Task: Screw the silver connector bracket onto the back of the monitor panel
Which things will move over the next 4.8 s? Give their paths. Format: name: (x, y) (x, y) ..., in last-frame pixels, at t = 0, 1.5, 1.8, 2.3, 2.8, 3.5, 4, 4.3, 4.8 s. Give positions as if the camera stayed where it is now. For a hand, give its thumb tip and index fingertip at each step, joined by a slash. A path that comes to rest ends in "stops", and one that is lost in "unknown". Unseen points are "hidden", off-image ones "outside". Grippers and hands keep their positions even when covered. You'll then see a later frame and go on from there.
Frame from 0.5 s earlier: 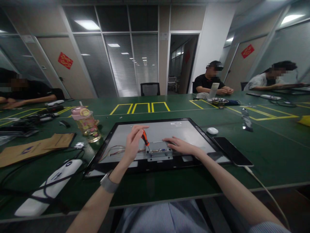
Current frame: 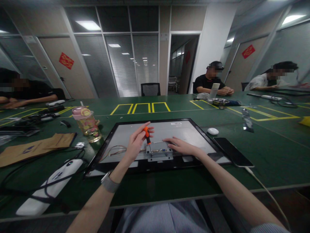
left hand: (146, 132)/(149, 124) (147, 133)/(149, 128) (143, 130)/(147, 124) (146, 132)/(149, 127) (147, 133)/(150, 129) (153, 138)/(151, 130) (151, 137)/(151, 131) (145, 131)/(149, 127) (144, 132)/(149, 131)

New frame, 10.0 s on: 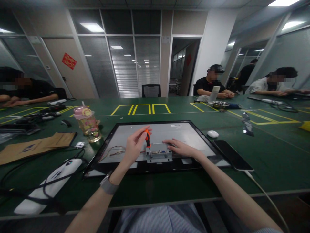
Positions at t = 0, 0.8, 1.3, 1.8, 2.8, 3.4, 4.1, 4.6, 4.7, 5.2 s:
right hand: (168, 147)/(163, 142) (175, 147)/(164, 140) unknown

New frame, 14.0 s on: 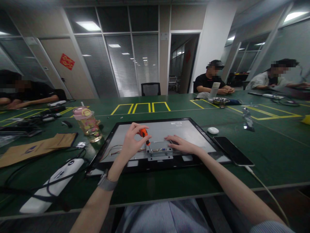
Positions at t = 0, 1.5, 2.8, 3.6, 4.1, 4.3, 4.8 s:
orange and black screwdriver: (146, 140) (149, 138) (145, 136) (135, 136) (130, 136) stops
left hand: (149, 136)/(149, 128) (150, 138)/(152, 124) (147, 134)/(146, 121) (135, 137)/(139, 136) (149, 152)/(151, 137) (149, 156)/(152, 142) (148, 152)/(151, 138)
right hand: (169, 145)/(164, 140) (168, 145)/(164, 140) (169, 146)/(164, 140) (169, 146)/(164, 140) (169, 148)/(165, 140) (170, 155)/(165, 140) (171, 151)/(167, 136)

